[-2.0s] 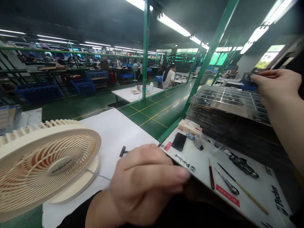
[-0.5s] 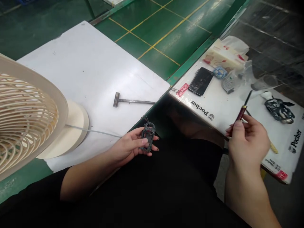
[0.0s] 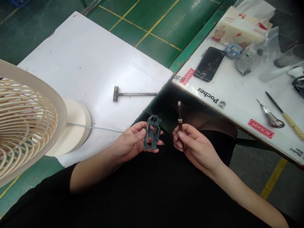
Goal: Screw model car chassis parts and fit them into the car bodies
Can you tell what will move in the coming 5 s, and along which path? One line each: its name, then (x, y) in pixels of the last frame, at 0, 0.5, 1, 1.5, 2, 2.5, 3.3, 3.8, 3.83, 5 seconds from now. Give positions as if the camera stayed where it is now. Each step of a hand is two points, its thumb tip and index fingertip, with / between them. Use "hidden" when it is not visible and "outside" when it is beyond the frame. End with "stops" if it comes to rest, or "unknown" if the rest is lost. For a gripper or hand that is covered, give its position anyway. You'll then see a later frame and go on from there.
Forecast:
dark grey model car body: (152, 133) (152, 135) (152, 136) (152, 138) (153, 138) (153, 136) (156, 141) (155, 138) stops
red-handled hand file: (181, 125) (175, 138) (173, 140) (171, 139) (170, 141) (169, 141) (175, 145) (172, 144) stops
left hand: (148, 130)/(153, 129) (148, 135)/(150, 132) (149, 134)/(149, 133) (147, 136)/(149, 134) (149, 136)/(151, 134) (150, 135)/(158, 126) (154, 143)/(162, 132) (152, 141)/(158, 129) (152, 141)/(158, 129) (150, 141)/(155, 127)
right hand: (177, 131)/(175, 131) (174, 141)/(171, 140) (173, 144)/(172, 137) (175, 144)/(168, 138) (175, 145)/(167, 141) (173, 144)/(165, 140) (178, 148)/(171, 144) (174, 147)/(167, 143) (174, 147)/(167, 143) (171, 147)/(164, 145)

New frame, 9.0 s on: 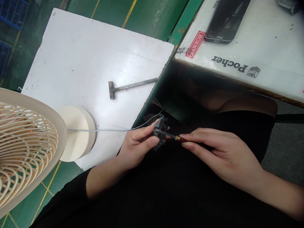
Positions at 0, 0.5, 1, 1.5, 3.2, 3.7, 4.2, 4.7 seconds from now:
dark grey model car body: (161, 133) (161, 133) (160, 133) (161, 133) (149, 130) (152, 132) (153, 133) (153, 134)
red-handled hand file: (182, 139) (183, 139) (183, 139) (183, 139) (170, 136) (172, 137) (173, 138) (175, 139)
left hand: (158, 140)/(161, 121) (158, 140)/(162, 121) (159, 140)/(161, 121) (159, 140)/(162, 121) (157, 140)/(145, 119) (159, 143)/(148, 122) (161, 146)/(151, 124) (161, 146)/(152, 124)
right hand: (185, 142)/(177, 140) (184, 142)/(177, 140) (185, 142)/(178, 140) (185, 142)/(178, 139) (182, 147)/(162, 130) (183, 152)/(166, 133) unknown

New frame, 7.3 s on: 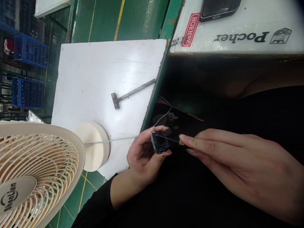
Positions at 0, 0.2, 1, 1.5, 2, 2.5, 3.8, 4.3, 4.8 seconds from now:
dark grey model car body: (161, 142) (160, 140) (160, 140) (160, 141) (160, 142) (161, 140) (160, 141) (166, 138) (173, 139)
red-handled hand file: (185, 144) (185, 143) (186, 142) (185, 142) (186, 142) (186, 140) (187, 143) (290, 53) outside
left hand: (172, 153)/(158, 132) (172, 150)/(158, 130) (172, 151)/(156, 132) (172, 151)/(156, 133) (171, 151)/(157, 133) (171, 150)/(157, 132) (171, 150)/(157, 132) (169, 141)/(161, 125) (173, 134)/(172, 123)

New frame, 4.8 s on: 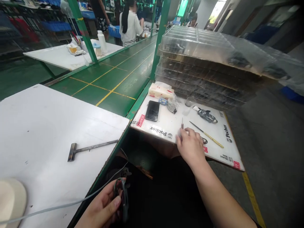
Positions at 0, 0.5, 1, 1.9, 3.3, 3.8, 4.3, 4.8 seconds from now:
dark grey model car body: (122, 199) (125, 210) (125, 210) (121, 207) (121, 199) (120, 201) (120, 203) (123, 205)
left hand: (122, 192)/(124, 181) (127, 211)/(131, 191) (127, 214)/(129, 196) (121, 202)/(126, 188) (123, 202)/(123, 186) (123, 202)/(123, 187) (119, 200)/(123, 186) (127, 211)/(128, 191)
right hand: (179, 135)/(179, 130) (126, 193)/(133, 202) (126, 192)/(133, 207) (122, 203)/(128, 203) (126, 195)/(134, 202) (123, 206)/(137, 202) (122, 201)/(134, 204) (124, 192)/(130, 201)

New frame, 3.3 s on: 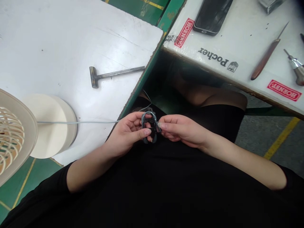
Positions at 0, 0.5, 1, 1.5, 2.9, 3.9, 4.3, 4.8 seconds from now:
dark grey model car body: (150, 127) (149, 129) (149, 130) (152, 132) (156, 129) (157, 123) (154, 128) (155, 129)
left hand: (153, 130)/(152, 118) (152, 130)/(151, 118) (150, 128)/(152, 118) (156, 138)/(156, 123) (151, 125)/(151, 122) (147, 124)/(148, 122) (150, 120)/(147, 122) (157, 140)/(154, 121)
right hand: (157, 125)/(163, 132) (154, 133)/(166, 133) (152, 129)/(162, 134) (154, 122)/(158, 130) (157, 118)/(162, 124) (164, 111)/(165, 119) (158, 123)/(163, 127) (156, 120)/(160, 127)

